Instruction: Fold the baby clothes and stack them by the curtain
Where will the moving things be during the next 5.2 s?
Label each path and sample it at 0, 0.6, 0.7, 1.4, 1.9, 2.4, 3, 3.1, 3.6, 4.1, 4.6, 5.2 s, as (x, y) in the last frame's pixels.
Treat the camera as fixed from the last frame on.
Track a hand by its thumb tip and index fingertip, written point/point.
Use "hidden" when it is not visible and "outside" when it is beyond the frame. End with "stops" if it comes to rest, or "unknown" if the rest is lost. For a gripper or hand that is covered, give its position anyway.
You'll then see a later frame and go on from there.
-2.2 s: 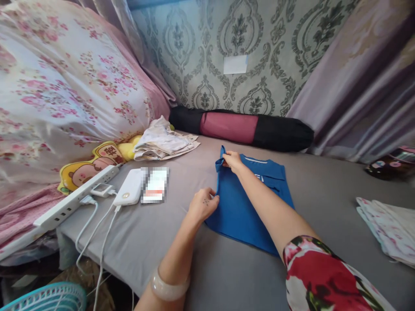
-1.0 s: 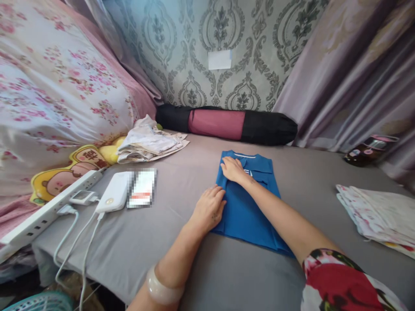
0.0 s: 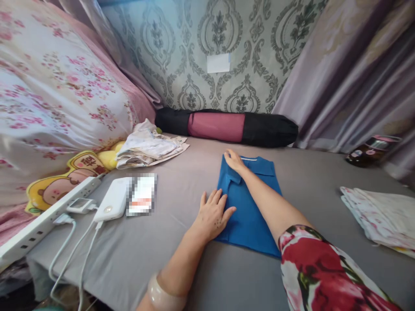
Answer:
blue baby shirt: (248, 199) (249, 200) (250, 200) (249, 200) (248, 200) (248, 199) (248, 199) (248, 199) (248, 199) (248, 199) (248, 199) (254, 205)
left hand: (235, 208)/(228, 196) (223, 200)/(221, 193) (222, 200)/(221, 194) (221, 200)/(221, 196) (221, 201)/(221, 197) (220, 200)/(221, 197) (220, 201)/(222, 197) (220, 201)/(222, 197) (221, 202)/(223, 197) (227, 211)/(228, 200) (231, 213)/(230, 201) (245, 253)/(241, 246)
right hand: (227, 154)/(226, 151) (243, 164)/(245, 165) (244, 165)/(244, 164) (225, 167)/(224, 165) (220, 160)/(222, 160) (219, 163)/(224, 157) (220, 164)/(227, 158) (220, 165)/(226, 159) (245, 162)/(248, 158) (255, 173)/(259, 167) (272, 220)/(274, 202) (280, 259)/(273, 258)

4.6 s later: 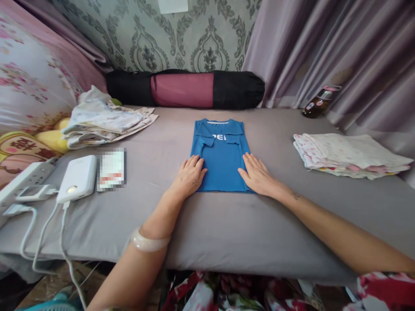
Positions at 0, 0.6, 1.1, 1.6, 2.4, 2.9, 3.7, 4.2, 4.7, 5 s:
blue baby shirt: (219, 156) (222, 157) (222, 155) (222, 156) (222, 149) stops
left hand: (205, 169)/(205, 161) (216, 194)/(215, 191) (212, 186)/(211, 182) (192, 182)/(199, 178) (194, 160)/(193, 158) (194, 161)/(192, 156) (222, 180)/(224, 167) (215, 169)/(215, 158) (206, 162)/(203, 152) (205, 163)/(203, 153)
right hand: (240, 168)/(243, 155) (244, 192)/(240, 193) (250, 186)/(240, 180) (257, 185)/(244, 182) (253, 165)/(251, 158) (254, 165)/(252, 162) (232, 183)/(223, 168) (238, 173)/(230, 161) (243, 167)/(241, 153) (241, 166)/(240, 154)

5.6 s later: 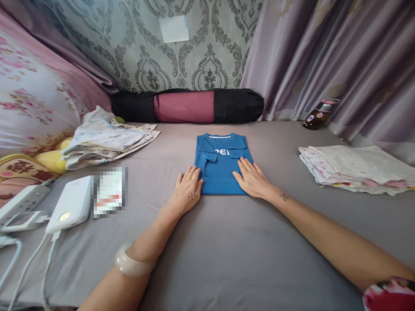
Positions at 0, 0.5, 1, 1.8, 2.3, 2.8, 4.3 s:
blue baby shirt: (224, 164) (224, 164) (224, 164) (224, 164) (224, 164) (225, 164) (231, 186)
left hand: (202, 180)/(201, 170) (191, 176)/(193, 167) (182, 175)/(188, 166) (183, 175)/(189, 166) (211, 186)/(210, 179) (214, 191)/(216, 190) (191, 213)/(206, 204)
right hand: (234, 173)/(239, 161) (217, 176)/(221, 163) (200, 170)/(203, 158) (192, 175)/(194, 164) (224, 174)/(218, 164) (240, 194)/(235, 185) (285, 217)/(262, 208)

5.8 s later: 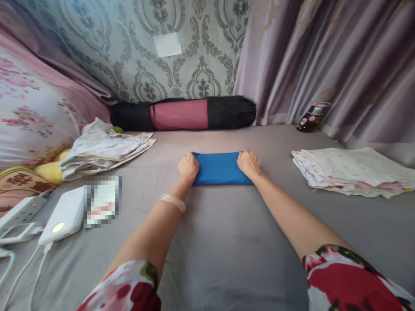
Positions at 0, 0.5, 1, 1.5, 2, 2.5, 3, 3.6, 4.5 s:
left hand: (193, 157)/(192, 159) (194, 156)/(190, 159) (197, 168)/(192, 167) (215, 169)/(211, 160) (217, 172)/(213, 163) (215, 164)/(213, 157) (216, 163)/(207, 153) (214, 162)/(205, 155) (204, 161)/(197, 155)
right hand: (241, 153)/(244, 155) (242, 153)/(245, 156) (243, 165)/(245, 164) (222, 169)/(220, 159) (219, 172)/(218, 163) (217, 167)/(214, 157) (219, 164)/(220, 153) (222, 163)/(223, 156) (230, 161)/(234, 153)

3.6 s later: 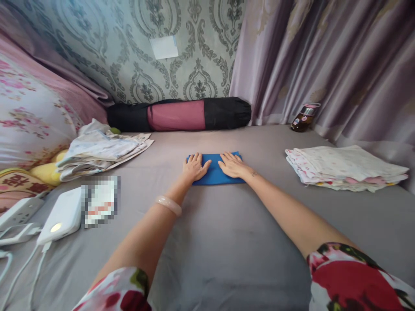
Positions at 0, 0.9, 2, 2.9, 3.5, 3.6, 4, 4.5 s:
blue baby shirt: (215, 168) (215, 168) (215, 168) (215, 168) (216, 169) (216, 169) (216, 166) (216, 141)
left hand: (211, 162)/(203, 155) (202, 160)/(195, 155) (209, 162)/(205, 157) (207, 160)/(204, 156) (199, 160)/(197, 159) (199, 160)/(197, 158) (195, 153)/(197, 148) (189, 135)/(194, 131)
right hand: (219, 163)/(220, 156) (226, 160)/(231, 153) (213, 166)/(211, 158) (223, 160)/(225, 154) (230, 157)/(229, 157) (231, 157)/(230, 157) (234, 152)/(230, 149) (244, 134)/(237, 132)

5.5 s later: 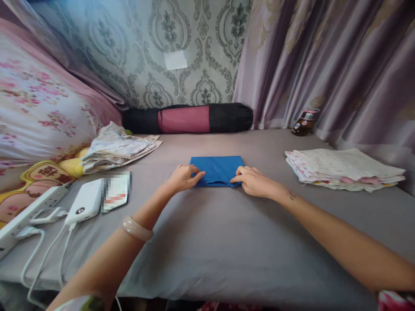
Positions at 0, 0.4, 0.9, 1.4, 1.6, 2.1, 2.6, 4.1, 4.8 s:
right hand: (242, 180)/(229, 183) (219, 171)/(216, 161) (219, 173)/(216, 163) (219, 166)/(216, 159) (219, 169)/(216, 159) (218, 169)/(216, 160) (219, 167)/(220, 159) (226, 166)/(230, 158) (215, 167)/(219, 160)

